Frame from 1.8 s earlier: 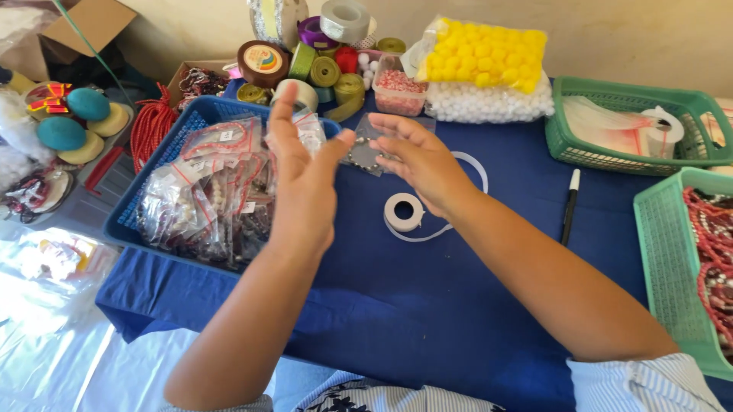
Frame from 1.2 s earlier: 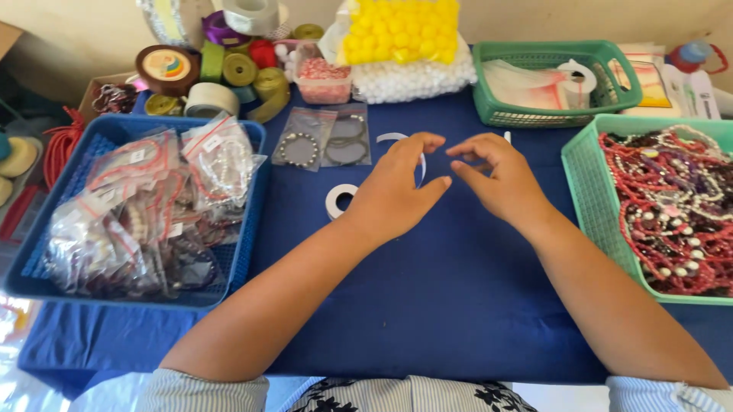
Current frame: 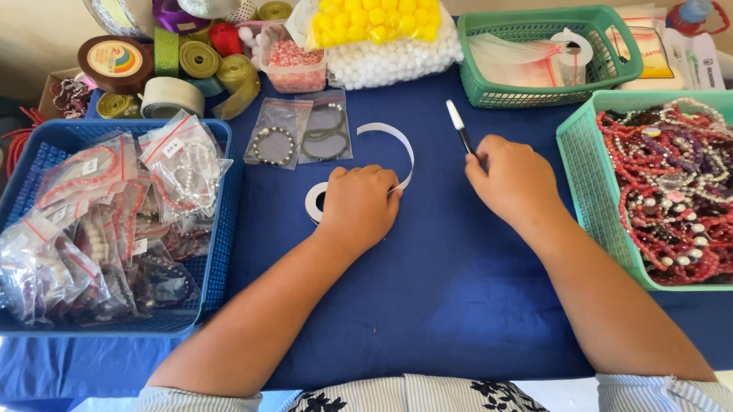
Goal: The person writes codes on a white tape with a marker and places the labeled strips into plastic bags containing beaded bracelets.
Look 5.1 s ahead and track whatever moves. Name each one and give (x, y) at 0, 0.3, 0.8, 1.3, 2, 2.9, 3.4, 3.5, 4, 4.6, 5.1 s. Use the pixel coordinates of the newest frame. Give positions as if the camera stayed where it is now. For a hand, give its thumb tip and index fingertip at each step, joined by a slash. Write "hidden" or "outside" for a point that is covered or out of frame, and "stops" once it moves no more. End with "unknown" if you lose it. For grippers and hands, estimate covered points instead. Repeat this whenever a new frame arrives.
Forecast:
black marker with white cap: (466, 140) (483, 177) (450, 184) (452, 169) (476, 159) (474, 160) (475, 159) (480, 157) (480, 157) (461, 170) (462, 172)
left hand: (397, 191)/(389, 193) (399, 188)/(399, 190) (405, 187)/(406, 183) (403, 190)/(407, 184) (403, 192)/(404, 185) (404, 191)/(405, 185) (404, 191)/(405, 185) (404, 192)/(405, 186) (403, 193)/(404, 186) (394, 186)/(395, 175) (395, 184)/(397, 177)
right hand: (469, 160)/(484, 165) (451, 160)/(463, 155) (418, 186)/(425, 171) (434, 168)/(441, 151) (438, 173)/(437, 173) (436, 171)/(435, 173) (436, 171)/(436, 174) (440, 168)/(438, 171) (442, 167)/(440, 171) (459, 147)/(459, 129) (470, 156)/(457, 140)

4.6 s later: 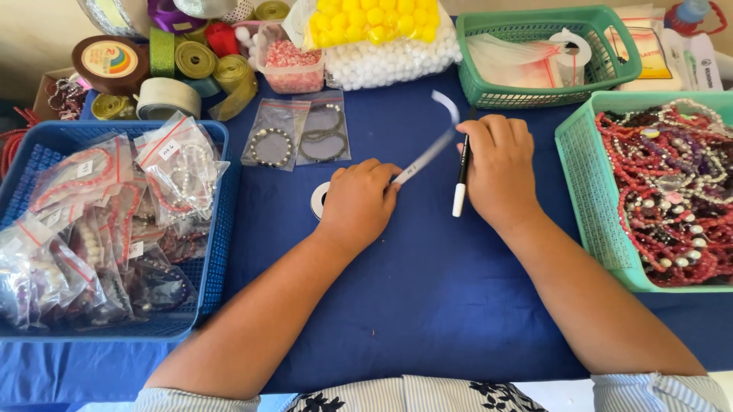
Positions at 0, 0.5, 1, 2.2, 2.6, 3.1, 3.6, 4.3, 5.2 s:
black marker with white cap: (463, 169) (464, 173) (469, 195) stops
zip bag with black and silver beaded bracelet: (275, 135) (275, 135) (275, 135) (275, 135) (275, 135) (275, 135) (275, 135) (293, 126) (360, 153)
small white handwritten label: hidden hidden hidden hidden (424, 173) (422, 176) (415, 166) (344, 132) (404, 134)
left hand: (396, 185)/(397, 174) (396, 183)/(398, 177) (400, 187)/(408, 176) (397, 187)/(411, 173) (392, 185)/(404, 172) (420, 188)/(415, 180) (404, 173)/(402, 170) (304, 144)/(276, 112) (378, 132)/(332, 90)
right hand: (461, 147)/(461, 129) (471, 156)/(458, 139) (413, 189)/(418, 166) (424, 179)/(429, 157) (429, 175)/(437, 154) (425, 191)/(429, 167) (416, 169)/(425, 132) (357, 132)/(361, 107) (420, 135)/(425, 108)

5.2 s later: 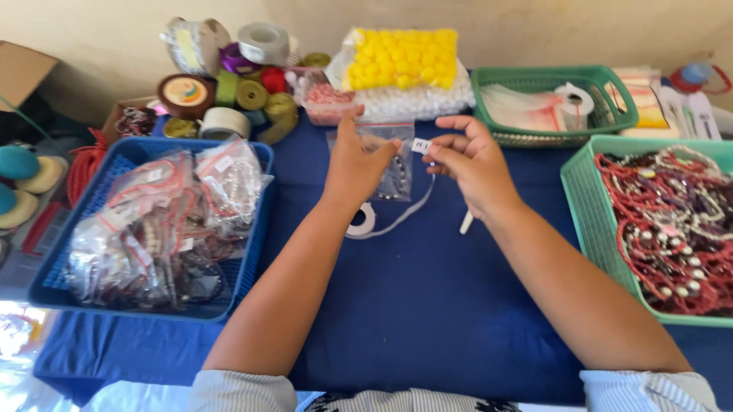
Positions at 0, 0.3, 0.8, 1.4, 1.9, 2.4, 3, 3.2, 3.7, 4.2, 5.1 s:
zip bag with black and silver beaded bracelet: (381, 160) (418, 189) (427, 190) stops
small white handwritten label: (420, 145) (450, 158) (442, 174) (437, 177) stops
left hand: (398, 143)/(360, 108) (419, 172)/(411, 153) (430, 177)/(437, 168) (432, 178)/(436, 169) (431, 180)/(435, 171) (428, 179)/(433, 169) (431, 179)/(435, 170) (431, 176)/(433, 165) (431, 180)/(427, 162) stops
right hand: (435, 146)/(440, 124) (464, 158)/(469, 136) (453, 170)/(458, 154) (447, 174)/(455, 158) (445, 177)/(446, 160) (453, 171)/(463, 141) (445, 178)/(464, 145) (449, 173)/(464, 145) (445, 182)/(464, 144) (442, 184)/(462, 143) (446, 175)/(463, 143)

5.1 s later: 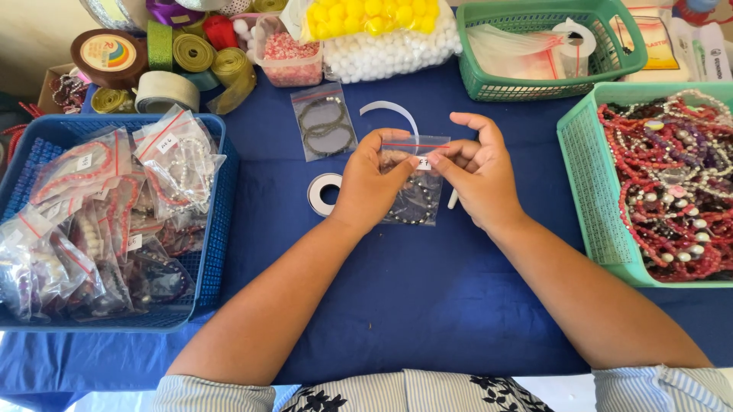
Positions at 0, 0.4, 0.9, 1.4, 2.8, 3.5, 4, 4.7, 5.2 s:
black marker with white cap: (457, 188) (457, 188) (457, 188) (457, 188) (457, 188) (457, 188) (467, 175) (458, 188) (461, 184)
zip bag with black and silver beaded bracelet: (412, 180) (412, 173) (412, 158) (417, 152) (178, 167) stops
small white handwritten label: (424, 162) (422, 156) (422, 137) (427, 128) hidden (168, 146) stops
left hand: (417, 162)/(410, 138) (412, 159)/(406, 136) (411, 159)/(407, 139) (406, 157)/(401, 143) (189, 175)/(119, 127) (417, 188)/(399, 135) (395, 185)/(391, 186) (405, 182)/(402, 183) (407, 184)/(407, 182)
right hand: (434, 157)/(452, 118) (433, 162)/(452, 121) (441, 159)/(457, 139) (442, 160)/(444, 152) (253, 169)/(238, 137) (463, 162)/(447, 148) (483, 163)/(473, 156) (424, 183)/(422, 169) (436, 175)/(447, 172)

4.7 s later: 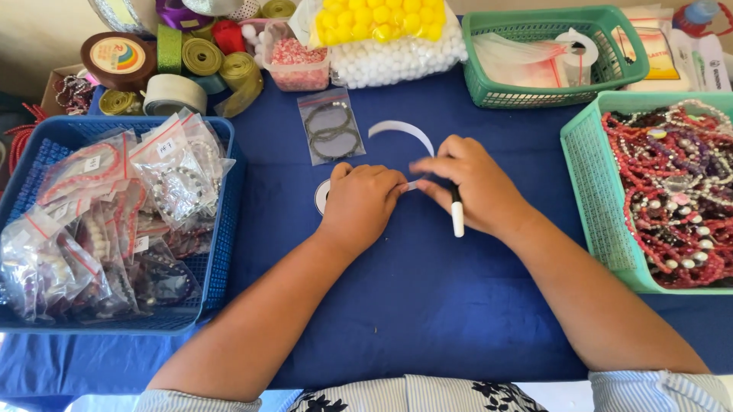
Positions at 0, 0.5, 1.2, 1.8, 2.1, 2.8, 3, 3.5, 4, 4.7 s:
black marker with white cap: (456, 195) (459, 190) (481, 157) (472, 158) (473, 158) (474, 157) (482, 152) (479, 154) (487, 124) (483, 159)
left hand: (403, 187)/(400, 188) (406, 189)/(405, 187) (406, 195)/(406, 186) (406, 195)/(407, 185) (406, 195)/(407, 185) (406, 195)/(407, 185) (404, 195)/(406, 186) (405, 195)/(406, 186) (403, 194)/(407, 173) (404, 186)/(407, 183)
right hand: (422, 189)/(420, 174) (434, 180)/(445, 177) (427, 148)/(432, 166) (419, 152)/(430, 174) (420, 151)/(430, 173) (421, 150)/(433, 172) (428, 143)/(437, 167) (426, 144)/(433, 166) (456, 132)/(473, 131) (473, 164)/(483, 138)

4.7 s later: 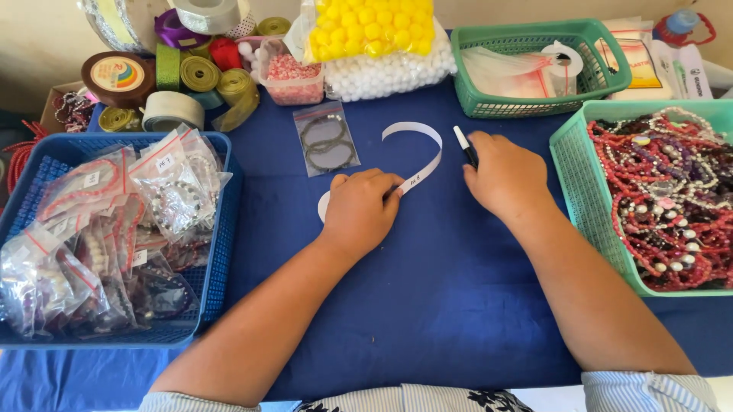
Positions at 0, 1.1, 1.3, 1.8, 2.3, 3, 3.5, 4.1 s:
roll of white label tape: (337, 207) (337, 204) (337, 205) (338, 205) (337, 207) (339, 212) (338, 240) (338, 240)
small white handwritten label: hidden hidden hidden (412, 180) (416, 178) (411, 179) (391, 158) (344, 124)
left hand: (400, 191)/(403, 187) (394, 185)/(404, 183) (389, 187)/(404, 182) (388, 189)/(404, 181) (399, 193)/(403, 185) (401, 186)/(401, 183) (355, 149)/(339, 120) (325, 140)/(292, 129)
right hand: (466, 169)/(475, 143) (407, 187)/(411, 166) (409, 188)/(409, 165) (414, 184)/(413, 161) (423, 181)/(423, 155) (413, 188)/(418, 157) (398, 161)/(404, 138) (348, 128)/(352, 106)

